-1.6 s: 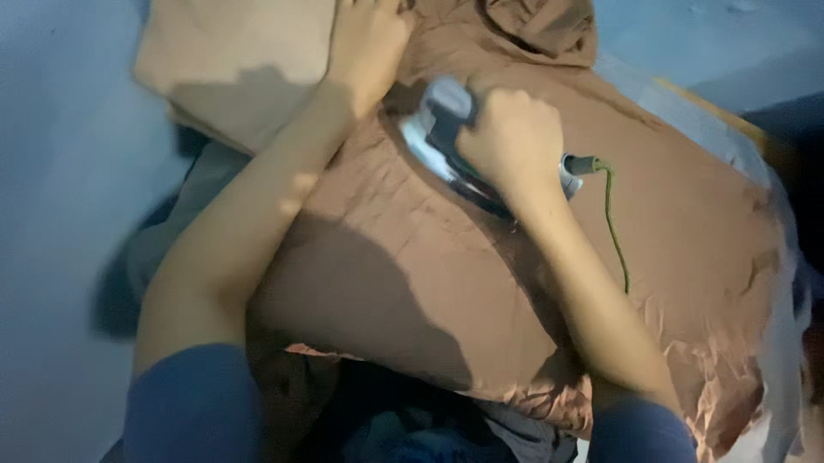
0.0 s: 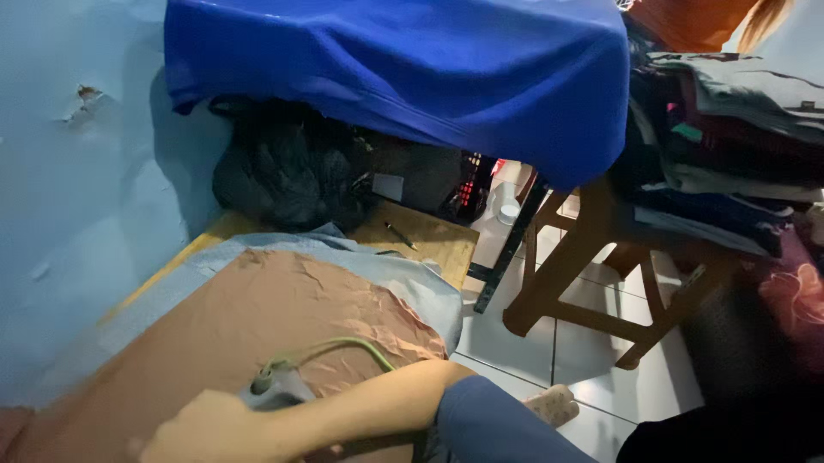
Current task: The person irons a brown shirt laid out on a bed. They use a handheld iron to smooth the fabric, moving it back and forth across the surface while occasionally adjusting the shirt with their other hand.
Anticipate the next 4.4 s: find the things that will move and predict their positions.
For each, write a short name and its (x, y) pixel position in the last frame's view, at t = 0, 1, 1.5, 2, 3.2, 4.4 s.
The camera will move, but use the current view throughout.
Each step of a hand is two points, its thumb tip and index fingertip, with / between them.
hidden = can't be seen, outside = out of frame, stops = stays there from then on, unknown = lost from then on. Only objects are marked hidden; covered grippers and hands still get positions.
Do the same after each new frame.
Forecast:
light blue clothes iron: (251, 418) (287, 359) (312, 377) (282, 363) (301, 363) (269, 340)
right hand: (170, 462)/(167, 445) (268, 352)/(260, 336) (307, 379)/(272, 371) (266, 352)/(257, 338) (284, 363)/(271, 345) (249, 333)/(243, 314)

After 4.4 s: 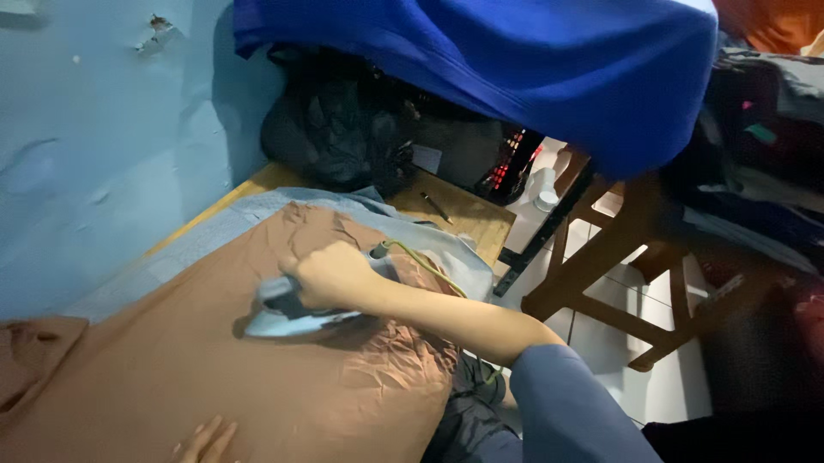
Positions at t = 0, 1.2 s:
light blue clothes iron: (313, 302) (283, 287)
right hand: (297, 292)/(293, 273) (269, 273)/(258, 255)

